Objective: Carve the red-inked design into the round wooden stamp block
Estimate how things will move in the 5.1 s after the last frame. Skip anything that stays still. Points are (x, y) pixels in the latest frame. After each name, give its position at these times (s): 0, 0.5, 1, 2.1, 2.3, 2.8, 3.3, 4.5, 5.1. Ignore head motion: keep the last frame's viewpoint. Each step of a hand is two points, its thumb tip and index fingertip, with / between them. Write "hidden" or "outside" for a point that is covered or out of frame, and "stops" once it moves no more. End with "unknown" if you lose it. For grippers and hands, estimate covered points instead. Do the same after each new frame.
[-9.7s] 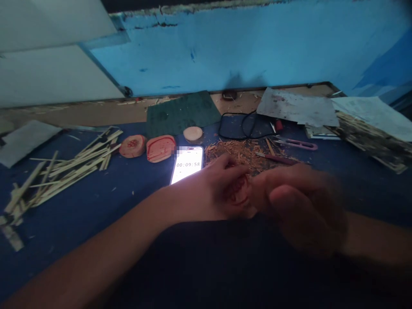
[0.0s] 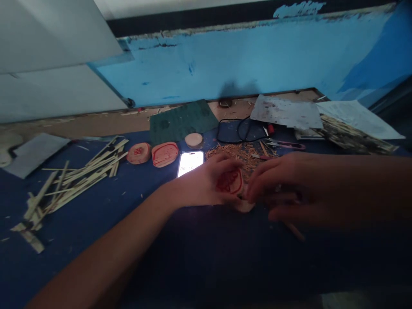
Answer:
wooden-handled carving tool: (276, 197) (255, 159) (256, 164) (256, 165) (262, 150) (274, 152) (267, 161) (277, 146) (268, 158)
left hand: (242, 204)/(249, 167) (237, 204)/(246, 176) (241, 203)/(241, 186) (237, 201)/(243, 182) (240, 195)/(244, 181) (245, 178)/(236, 170) (239, 182)/(235, 170) (242, 166)/(226, 166) (236, 169)/(226, 167)
right hand: (267, 217)/(252, 213) (231, 155)/(244, 184) (229, 152)/(260, 192) (233, 151)/(252, 191) (241, 119)/(269, 165) (264, 97)/(286, 155) (243, 136)/(268, 178) (257, 123)/(280, 161) (248, 140)/(265, 180)

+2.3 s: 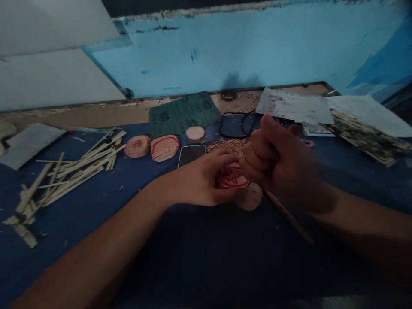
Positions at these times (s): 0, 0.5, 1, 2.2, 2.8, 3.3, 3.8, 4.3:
round wooden stamp block with red design: (232, 179) (232, 179) (235, 186) (232, 180) (234, 181) (236, 179) (237, 183) (237, 187)
wooden-handled carving tool: (277, 142) (291, 145) (282, 155) (293, 139) (282, 152) (281, 149) (278, 158) (273, 172)
left hand: (245, 192)/(249, 177) (251, 175)/(241, 166) (242, 178)/(238, 166) (247, 162)/(229, 161) (240, 164)/(229, 163) (243, 164)/(230, 161) (243, 168)/(237, 163) (241, 175)/(238, 171)
right hand: (255, 104)/(282, 160) (288, 74)/(302, 149) (256, 125)/(280, 175) (273, 110)/(293, 157) (260, 130)/(276, 177) (262, 125)/(282, 171) (259, 135)/(277, 182) (241, 163)/(257, 202)

